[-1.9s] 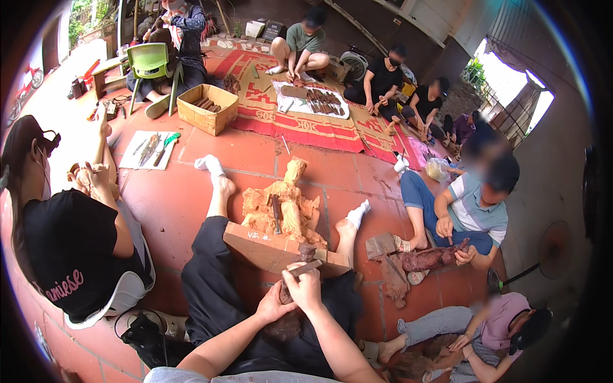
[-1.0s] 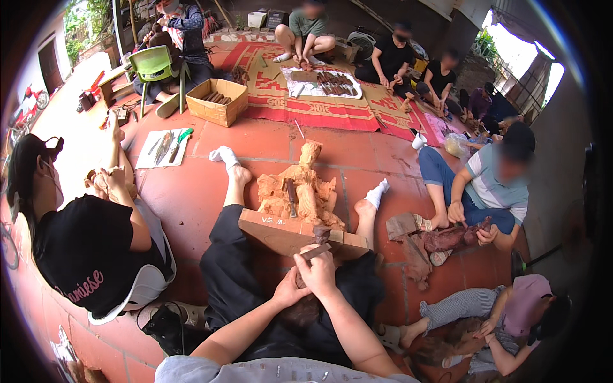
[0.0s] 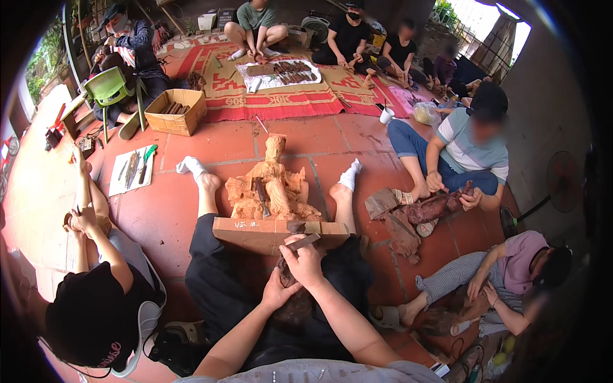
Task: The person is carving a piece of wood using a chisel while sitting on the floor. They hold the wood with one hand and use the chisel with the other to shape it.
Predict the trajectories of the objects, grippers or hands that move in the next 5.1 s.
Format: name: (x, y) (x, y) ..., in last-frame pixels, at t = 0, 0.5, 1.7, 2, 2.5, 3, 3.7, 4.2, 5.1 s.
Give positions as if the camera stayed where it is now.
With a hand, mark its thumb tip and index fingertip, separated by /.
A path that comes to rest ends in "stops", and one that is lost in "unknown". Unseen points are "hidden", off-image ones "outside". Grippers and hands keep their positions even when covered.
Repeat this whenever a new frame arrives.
dark brown carved wooden statue: (289, 274) (287, 274) (293, 275) (293, 275) (302, 268) stops
flat metal chisel: (303, 242) (298, 244) (306, 242) (300, 245) (339, 231) (321, 244) (304, 251) (329, 258) (315, 248)
right hand: (282, 248)/(287, 247) (282, 250)/(287, 248) (288, 248)/(293, 245) (284, 252)/(288, 249) (315, 235)/(315, 236) (293, 256)/(298, 255) (287, 256)/(293, 257) (305, 262)/(309, 260) (296, 258)/(299, 254)

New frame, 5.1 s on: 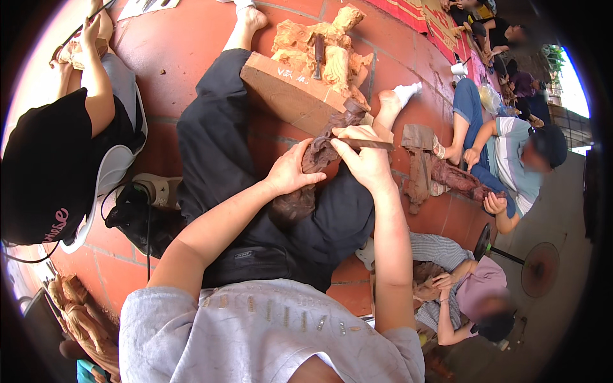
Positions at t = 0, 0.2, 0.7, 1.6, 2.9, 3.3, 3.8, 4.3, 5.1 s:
flat metal chisel: (362, 144) (353, 150) (335, 150) (400, 102) (342, 124) (365, 118) (465, 4) (391, 2) (207, 77)
right hand: (335, 144)/(340, 141) (332, 149)/(337, 144) (325, 150)/(329, 143) (368, 105)/(370, 113) (325, 137)/(330, 136) (339, 129)/(340, 131) outside/(425, 1) (363, 22)/(352, 31) (207, 134)/(223, 137)

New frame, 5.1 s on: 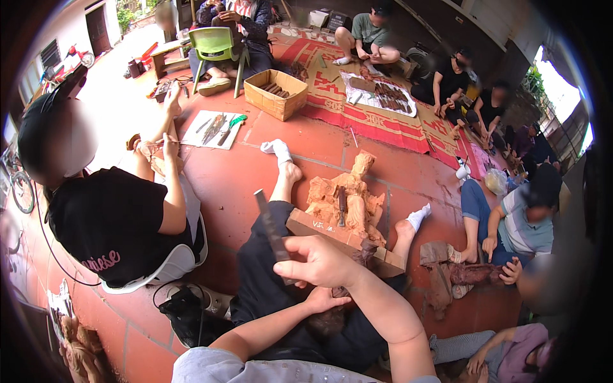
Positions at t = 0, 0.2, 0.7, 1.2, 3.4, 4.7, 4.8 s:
flat metal chisel: (273, 235) (326, 161) (365, 247) (347, 266) (297, 269) (373, 264) (368, 270)
left hand: (348, 302)/(342, 279) (348, 300)/(337, 272) (350, 300)/(340, 274) (342, 299)/(334, 279) (341, 289)/(340, 275) (351, 301)/(339, 272) (351, 301)/(340, 272)
right hand: (274, 266)/(282, 268) (313, 185)/(310, 182) (345, 255)/(350, 253) (338, 272)/(344, 270) (298, 299)/(301, 292) (353, 269)/(358, 268) (352, 272)/(357, 270)

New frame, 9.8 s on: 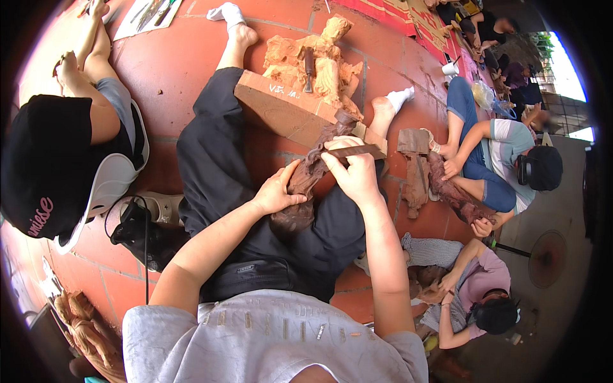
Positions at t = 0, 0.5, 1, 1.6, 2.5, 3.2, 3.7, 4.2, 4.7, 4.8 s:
flat metal chisel: (351, 151) (351, 144) (343, 151) (338, 146) (338, 142) (341, 152) (356, 144) (353, 129) (374, 197) (357, 215)
right hand: (325, 156)/(329, 150) (325, 155)/(329, 149) (323, 157)/(328, 153) (322, 157)/(325, 153) (322, 155)/(324, 149) (325, 155)/(329, 152) (324, 151)/(330, 149) (323, 144)/(329, 143) (362, 189)/(359, 192) (348, 205)/(345, 208)

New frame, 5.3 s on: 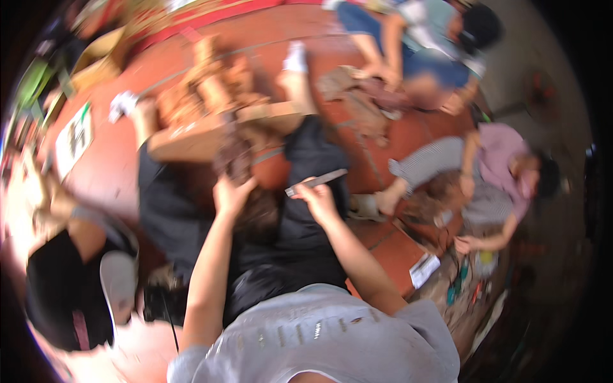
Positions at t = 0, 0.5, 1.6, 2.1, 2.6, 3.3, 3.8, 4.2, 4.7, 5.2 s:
dark brown carved wooden statue: (241, 177) (219, 196) (225, 201) (235, 199) (235, 193) stops
flat metal chisel: (317, 182) (307, 186) (301, 188) (302, 193) (299, 189) (240, 137) (227, 148) (218, 138) (224, 146) (219, 134)
left hand: (249, 188)/(230, 176) (223, 202)/(217, 181) (226, 200)/(225, 187) (237, 208)/(223, 200) (242, 200)/(215, 174) (263, 226)/(264, 215) (263, 226)/(264, 215) (262, 224)/(263, 214) stops
right hand: (294, 191)/(293, 196) (295, 188)/(291, 193) (289, 188)/(284, 193) (289, 190)/(279, 187) (280, 191)/(276, 188) (228, 160)/(232, 153) (227, 168)/(228, 158) (224, 166)/(226, 153) (225, 170)/(228, 156) (221, 165)/(224, 154)

